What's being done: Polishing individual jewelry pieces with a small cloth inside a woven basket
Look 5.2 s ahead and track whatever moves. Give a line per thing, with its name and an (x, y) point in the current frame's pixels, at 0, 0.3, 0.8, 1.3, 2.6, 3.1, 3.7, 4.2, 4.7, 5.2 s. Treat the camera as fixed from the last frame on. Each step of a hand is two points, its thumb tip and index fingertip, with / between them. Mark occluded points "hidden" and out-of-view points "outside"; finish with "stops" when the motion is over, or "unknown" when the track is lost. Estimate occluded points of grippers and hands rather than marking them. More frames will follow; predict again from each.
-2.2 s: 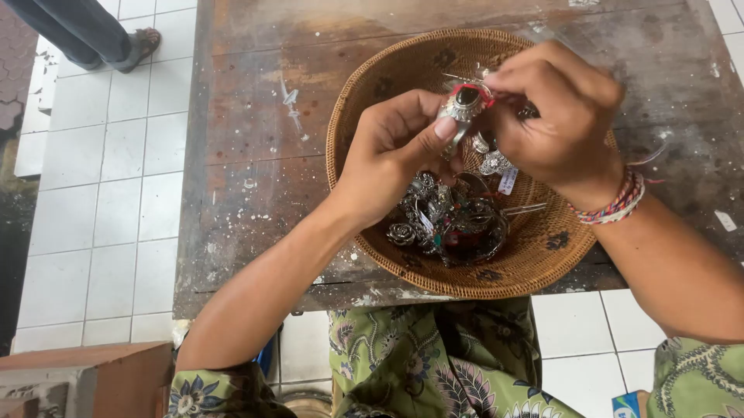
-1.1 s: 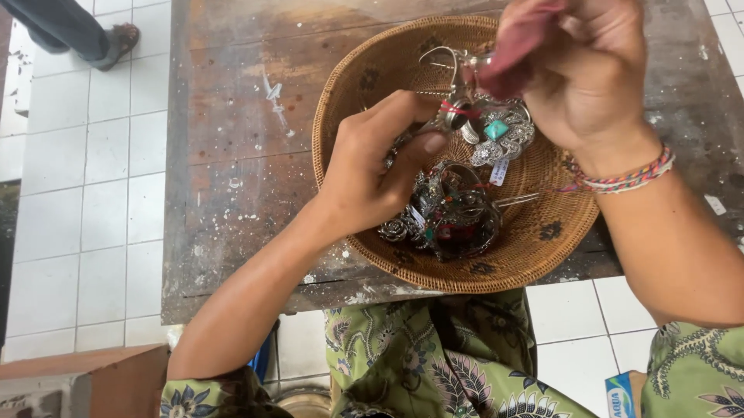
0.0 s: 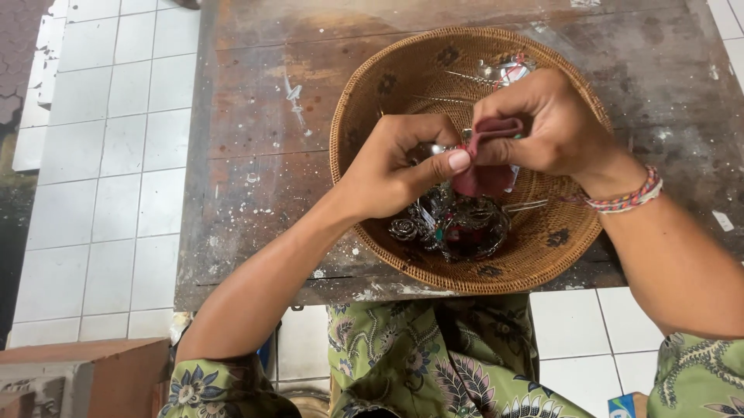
silver cuff bracelet with dark stone: (450, 151) (451, 148) (461, 148) (458, 152) (449, 142) (455, 126) (444, 117) (434, 147) (454, 170) (456, 142)
small maroon polishing cloth: (487, 157) (490, 151) (504, 156) (503, 162) (484, 154) (468, 139) (459, 132) (476, 167) (488, 176) (486, 159)
left hand: (471, 160)/(461, 175) (471, 156)/(458, 173) (449, 137)/(437, 161) (437, 134)/(416, 161) (463, 140)/(452, 156) (449, 119)/(436, 143) (441, 115)/(427, 141) (462, 151)/(443, 164) (460, 169)/(446, 179) (439, 122)/(445, 140)
right hand: (466, 161)/(482, 159) (468, 152)/(481, 156) (492, 156)/(482, 143) (489, 156)/(478, 133) (468, 155)/(487, 120) (463, 124)/(472, 116) (482, 140)/(461, 118) (478, 163)/(471, 160) (475, 173)/(484, 186) (497, 154)/(483, 152)

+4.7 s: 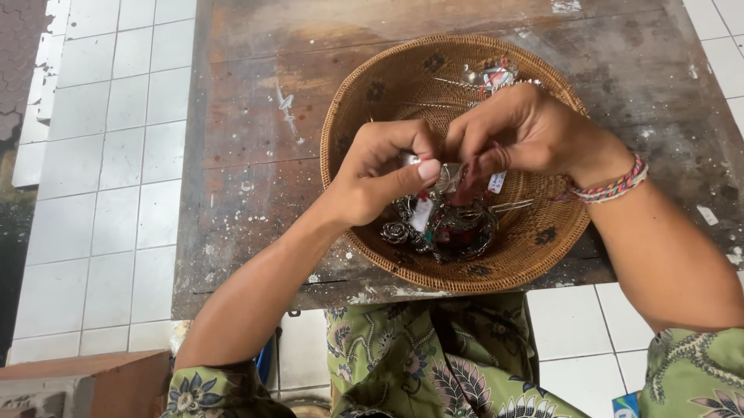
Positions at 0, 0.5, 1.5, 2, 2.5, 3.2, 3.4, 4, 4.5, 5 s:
silver cuff bracelet with dark stone: (438, 172) (438, 144) (448, 154) (455, 143) (479, 120) (463, 121) (455, 119) (467, 137) (476, 133) (466, 123)
small maroon polishing cloth: (471, 176) (469, 161) (473, 176) (488, 143) (504, 122) (494, 104) (484, 109) (494, 117) (495, 51) (498, 65)
left hand: (443, 170)/(431, 181) (420, 126)/(428, 143) (456, 164)/(452, 168) (449, 153)/(442, 157) (472, 114)/(460, 129) (452, 128)/(442, 137) (452, 127)/(441, 135) (458, 144)/(449, 146) (456, 145)/(450, 152) (453, 129)/(438, 143)
right hand: (458, 174)/(468, 186) (479, 155)/(466, 154) (454, 165)/(496, 169) (487, 142)/(485, 136) (505, 112)/(489, 116) (487, 92)/(477, 95) (475, 114)/(470, 94) (488, 126)/(485, 113) (512, 40)/(511, 44) (488, 48)/(496, 53)

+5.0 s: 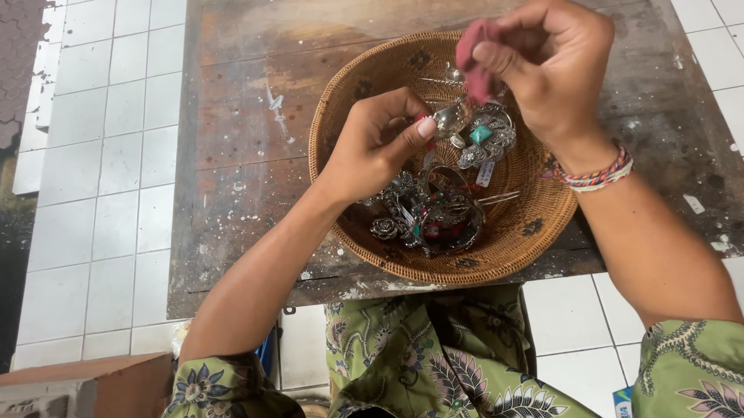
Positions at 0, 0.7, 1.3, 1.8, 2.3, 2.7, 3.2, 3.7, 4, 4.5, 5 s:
silver cuff bracelet with dark stone: (450, 118) (443, 109) (434, 111) (442, 127) (447, 137) (442, 130) (442, 131) (446, 139) (438, 130) (435, 136) (432, 135)
small maroon polishing cloth: (479, 60) (464, 66) (447, 107) (458, 123) (476, 131) (460, 124) (462, 127) (489, 136) (453, 127) stops
left hand: (437, 125)/(424, 139) (431, 114)/(419, 131) (431, 114)/(420, 131) (442, 129)/(429, 140) (432, 138)/(429, 146) (440, 130)/(428, 140) (435, 132)/(425, 139) (433, 142)/(430, 150) (444, 140)/(434, 142) (450, 153)/(447, 139) (448, 150)/(441, 140)
right hand: (467, 44)/(478, 49) (457, 60)/(468, 53) (441, 121)/(450, 102) (463, 138)/(457, 118) (482, 145)/(473, 127) (459, 147)/(466, 126) (462, 150)/(467, 129) (490, 143)/(476, 126) (442, 150)/(457, 133) (449, 142)/(456, 130) (445, 148)/(455, 130)

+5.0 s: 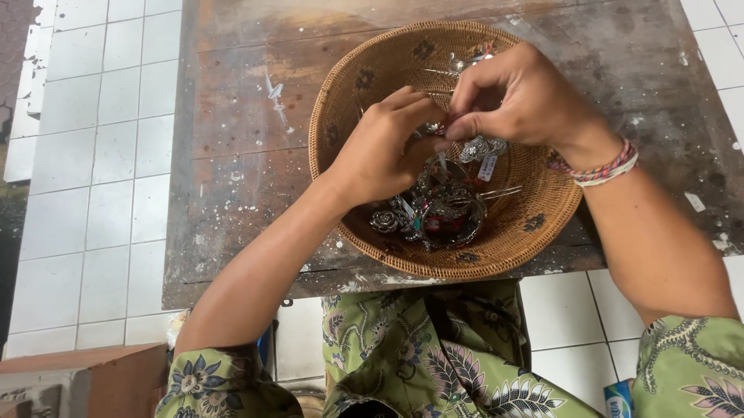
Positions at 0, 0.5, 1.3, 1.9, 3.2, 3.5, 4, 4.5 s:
silver cuff bracelet with dark stone: (435, 128) (436, 125) (434, 127) (439, 120) (454, 96) (442, 92) (434, 80) (433, 81)
small maroon polishing cloth: (452, 120) (452, 122) (455, 120) (458, 118) (474, 38) (464, 37) stops
left hand: (451, 143)/(443, 132) (454, 138)/(448, 126) (451, 138)/(448, 135) (453, 132)/(442, 129) (443, 114)/(431, 123) (439, 112)/(425, 119) (425, 99)/(425, 104) (425, 99)/(420, 107)
right hand: (447, 140)/(458, 123) (446, 135)/(457, 121) (448, 142)/(453, 125) (460, 122)/(461, 108) (475, 52)/(478, 27) (474, 55)/(495, 27) (493, 39)/(488, 28) (493, 17)/(487, 20)

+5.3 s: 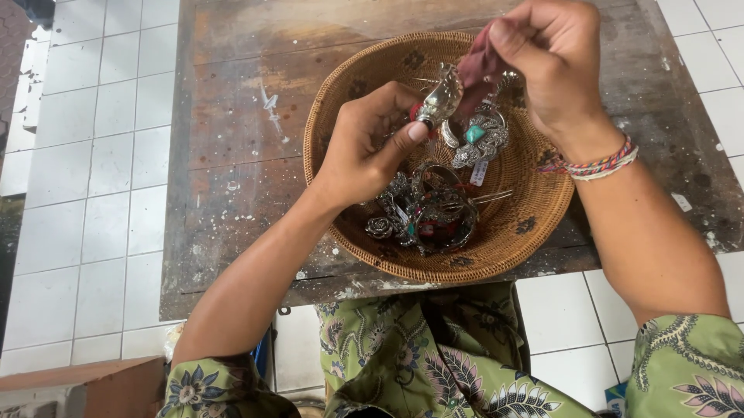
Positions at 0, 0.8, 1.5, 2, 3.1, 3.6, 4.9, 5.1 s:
silver cuff bracelet with dark stone: (439, 99) (424, 100) (421, 97) (437, 93) (437, 80) (417, 82) (430, 104) (430, 102)
small maroon polishing cloth: (479, 70) (437, 66) (435, 81) (443, 70) (437, 53) (413, 51) (421, 85) (422, 76)
left hand: (429, 127)/(426, 126) (423, 118)/(418, 122) (419, 110)/(420, 116) (428, 105)/(424, 118) (433, 101)/(426, 122) (414, 102)/(409, 125) (425, 113)/(420, 139) (427, 113)/(424, 138)
right hand: (484, 23)/(482, 46) (451, 101)/(445, 95) (441, 91)/(427, 89) (458, 67)/(451, 65) (445, 52)/(448, 41) (432, 56)/(426, 42) (443, 95)/(433, 82) (437, 91)/(436, 81)

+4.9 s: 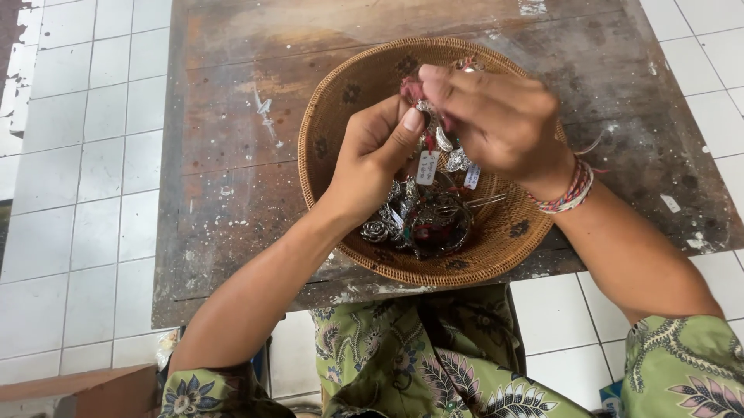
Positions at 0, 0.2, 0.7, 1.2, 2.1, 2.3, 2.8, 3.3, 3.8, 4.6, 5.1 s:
silver cuff bracelet with dark stone: (425, 109) (425, 107) (433, 115) (406, 94) (416, 103) (427, 110) (430, 109) (450, 127) (438, 122) (429, 113) (423, 119)
small maroon polishing cloth: (416, 91) (417, 81) (427, 88) (439, 111) (408, 87) (405, 92) (413, 92) (420, 86) (407, 96) (436, 73) (406, 95)
left hand: (420, 118)/(415, 144) (422, 119)/(419, 143) (428, 123)/(421, 149) (391, 112)/(383, 142) (413, 110)/(408, 140) (419, 118)/(395, 148) (428, 125)/(427, 152) (450, 157)/(439, 174) (429, 139)/(419, 164) (427, 129)/(418, 156) (421, 126)/(428, 149)
right hand: (438, 101)/(428, 88) (432, 97)/(431, 87) (438, 93)/(437, 81) (425, 101)/(436, 80) (493, 98)/(434, 105) (443, 108)/(433, 96) (433, 102)/(435, 98) (444, 92)/(445, 83) (438, 102)/(447, 95) (469, 73)/(463, 64) (466, 119)/(446, 109)

